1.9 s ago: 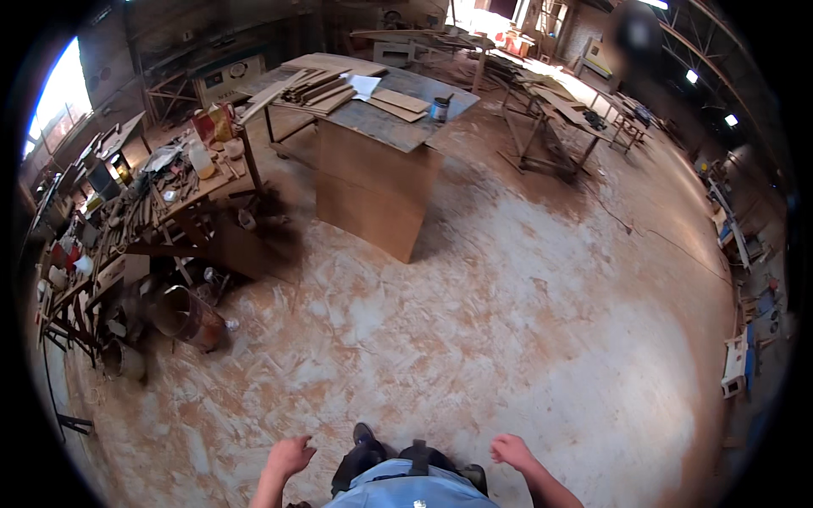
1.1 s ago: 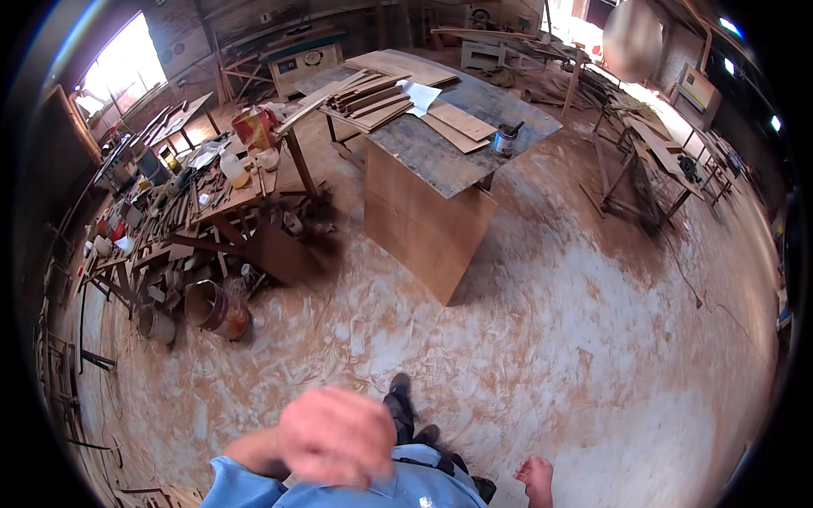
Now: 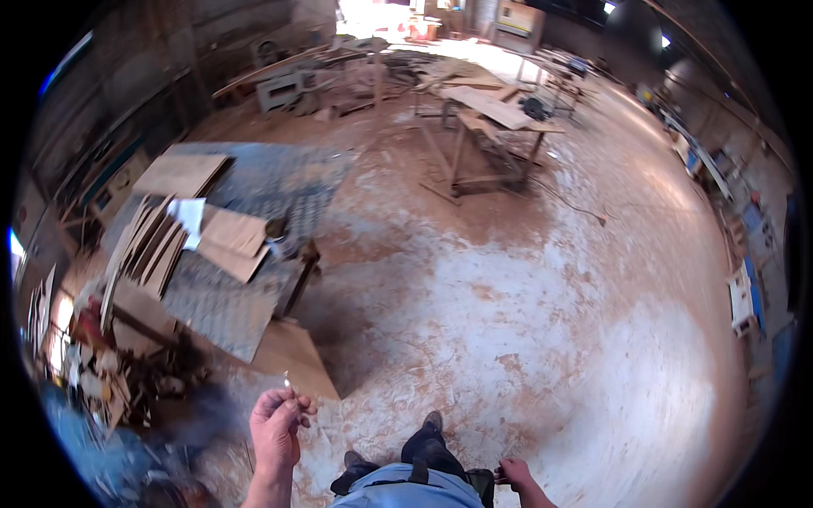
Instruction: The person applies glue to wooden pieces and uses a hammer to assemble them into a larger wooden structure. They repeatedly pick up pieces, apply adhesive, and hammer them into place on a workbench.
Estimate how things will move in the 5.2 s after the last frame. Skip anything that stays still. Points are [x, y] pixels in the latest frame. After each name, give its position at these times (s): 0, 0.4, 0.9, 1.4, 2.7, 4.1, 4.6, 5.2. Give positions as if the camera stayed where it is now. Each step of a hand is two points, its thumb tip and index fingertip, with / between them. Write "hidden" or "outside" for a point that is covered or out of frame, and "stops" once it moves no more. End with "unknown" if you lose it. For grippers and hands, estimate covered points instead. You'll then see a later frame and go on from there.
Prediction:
cigarette: [287, 381] [391, 342] [420, 263] [464, 207] [591, 128] hidden hidden hidden
left hand: [294, 404]/[292, 394] [394, 350]/[387, 349] [424, 271]/[418, 270] [468, 215]/[464, 213] [593, 129]/[593, 130] [554, 119]/[554, 121] [553, 111]/[554, 113] [565, 98]/[567, 100]
right hand: [501, 462]/[497, 465] [524, 425]/[519, 429] [530, 379]/[526, 386] [559, 371]/[555, 379] [616, 241]/[614, 246] [600, 134]/[600, 136] [574, 87]/[573, 88] [560, 77]/[560, 79]

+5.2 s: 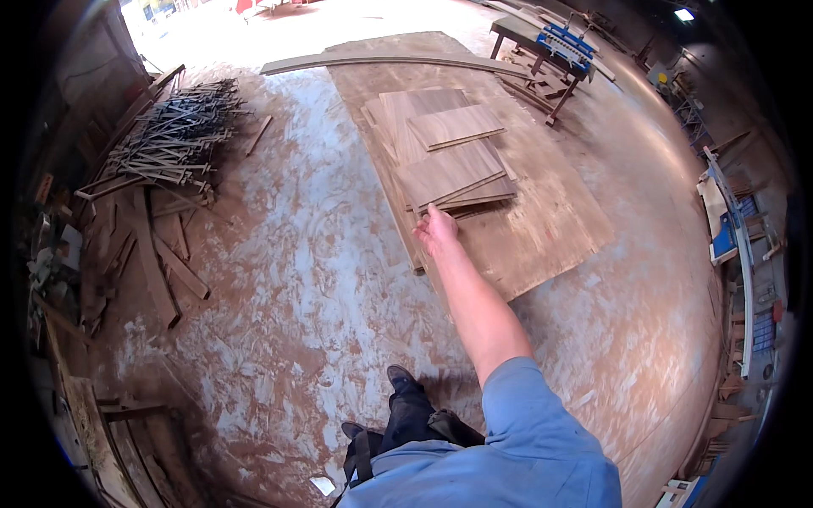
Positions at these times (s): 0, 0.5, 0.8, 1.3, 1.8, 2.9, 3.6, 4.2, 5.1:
small wooden panel with rebated edges: [452, 177] [460, 169] [503, 148] [501, 127] hidden outside hidden hidden hidden
small rectangular wooden panels: [451, 171] [459, 162] [502, 141] [502, 117] [492, 80] outside hidden hidden hidden
left hand: outside [290, 502]/[298, 507] [296, 492]/[305, 496] outside outside unknown
right hand: [429, 203]/[426, 210] [445, 180]/[439, 189] [492, 161]/[493, 163] [510, 126]/[503, 134] [507, 99]/[500, 99] outside unknown

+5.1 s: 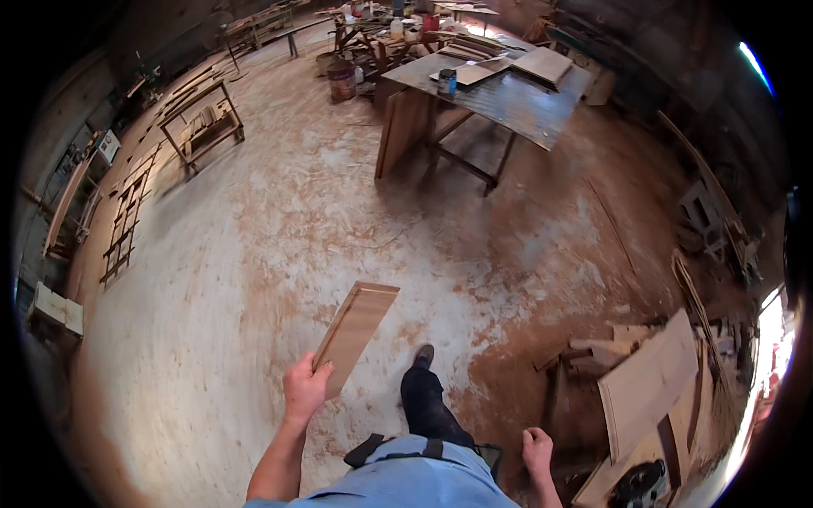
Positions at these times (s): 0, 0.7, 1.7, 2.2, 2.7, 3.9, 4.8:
small wooden panel with rebated edges: [352, 338] [344, 153] [393, 100] [390, 90] [388, 87] [378, 92] [363, 88]
dark-handled glue brush: [450, 75] [450, 75] [452, 71] [457, 77] [459, 63] [408, 55] [411, 64]
left hand: [330, 365]/[327, 354] [328, 166]/[326, 165] [374, 101]/[372, 101] [374, 90]/[370, 91] [371, 86]/[367, 89] [364, 89]/[357, 94] [352, 85]/[349, 88]
right hand: [529, 433]/[529, 434] [475, 121]/[479, 124] [450, 76]/[453, 77] [469, 75]/[467, 81] [475, 59]/[471, 65] [415, 58]/[414, 60] [420, 65]/[418, 70]

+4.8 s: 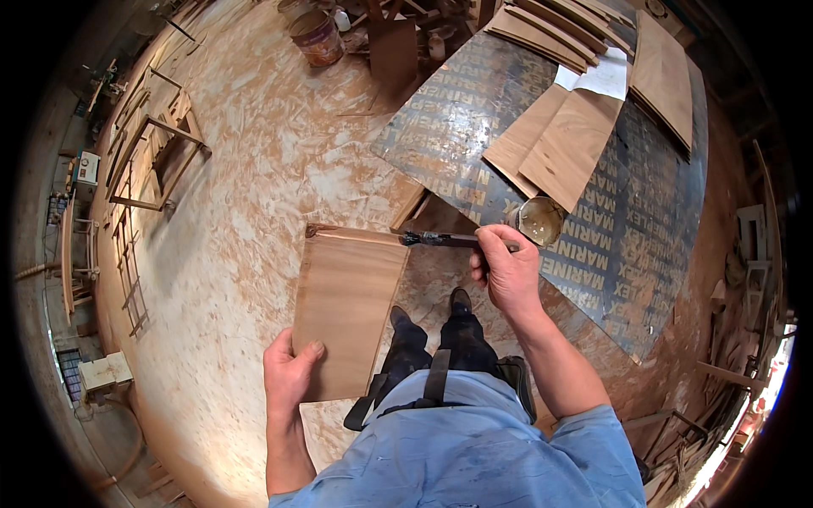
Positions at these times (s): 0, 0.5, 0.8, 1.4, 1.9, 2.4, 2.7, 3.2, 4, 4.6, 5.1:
small wooden panel with rebated edges: [346, 312] [339, 309] [340, 308] [282, 232] [282, 229] [274, 229] [271, 227] [264, 232] [249, 230] [286, 276] [289, 275]
dark-handled glue brush: [457, 241] [447, 238] [439, 248] [434, 297] [428, 305] [441, 287] [390, 327] [390, 320] [406, 296] [425, 257] [443, 224]
left hand: [320, 343]/[316, 330] [312, 335]/[311, 316] [312, 334]/[314, 311] [251, 253]/[256, 241] [249, 246]/[258, 235] [248, 249]/[256, 239] [254, 247]/[257, 237] [256, 252]/[252, 244] [257, 265]/[248, 251] [271, 309]/[273, 293] [269, 307]/[271, 299]
right hand: [481, 232]/[474, 235] [459, 258]/[458, 244] [452, 273]/[452, 257] [455, 311]/[448, 298] [444, 321]/[440, 305] [455, 292]/[449, 277] [403, 335]/[397, 319] [402, 321]/[397, 309] [424, 297]/[416, 286] [440, 267]/[436, 249] [459, 227]/[453, 216]

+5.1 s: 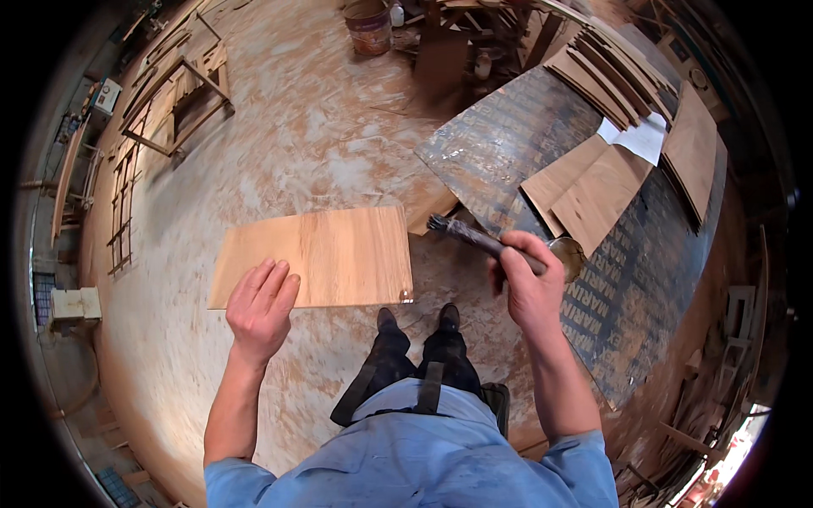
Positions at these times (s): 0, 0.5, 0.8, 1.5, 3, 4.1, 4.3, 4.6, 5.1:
small wooden panel with rebated edges: [315, 258] [318, 269] [364, 270] [381, 280] [349, 265] [210, 192] [181, 180] [181, 150] [173, 98]
dark-handled glue brush: [486, 244] [494, 233] [395, 190] [364, 193] [607, 267] [515, 250] [526, 257] hidden hidden
left hand: [285, 286]/[291, 278] [291, 291]/[295, 288] [363, 306]/[368, 299] [390, 318]/[394, 311] [322, 293]/[330, 280] [198, 223]/[198, 210] [173, 204]/[175, 193] [165, 165]/[171, 158] [159, 108]/[165, 107]
right hand: [502, 250]/[497, 238] [508, 238]/[504, 228] [432, 184]/[427, 183] [388, 183]/[386, 188] [620, 263]/[614, 265] [557, 237]/[551, 245] [380, 198]/[386, 187] [268, 148]/[270, 122] [210, 77]/[216, 67]

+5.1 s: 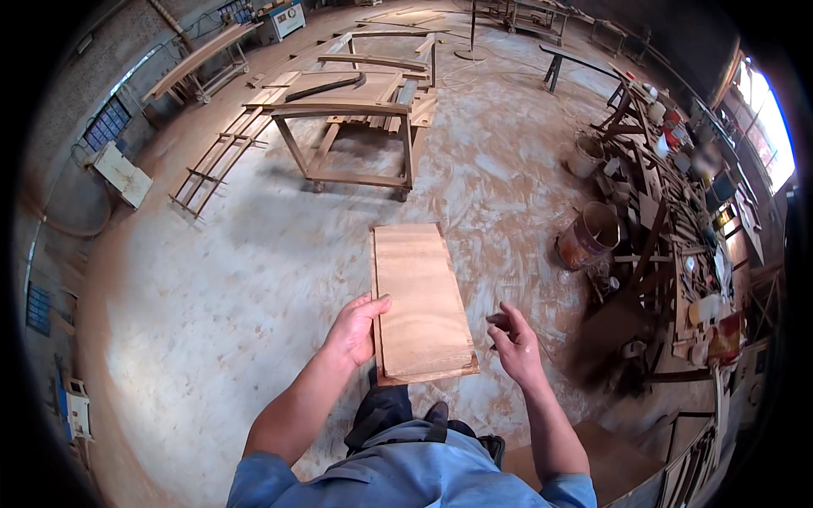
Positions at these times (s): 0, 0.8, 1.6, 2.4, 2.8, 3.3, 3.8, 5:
small wooden panel with rebated edges: [420, 302] [433, 112] [435, 92] [440, 109] stops
left hand: [388, 298]/[396, 292] [394, 105]/[408, 117] [417, 89]/[426, 94] [372, 102]/[375, 95] [367, 109]/[372, 101] stops
right hand: [492, 329]/[502, 303] [446, 127]/[448, 124] [457, 93]/[451, 85] [449, 105]/[449, 111] unknown

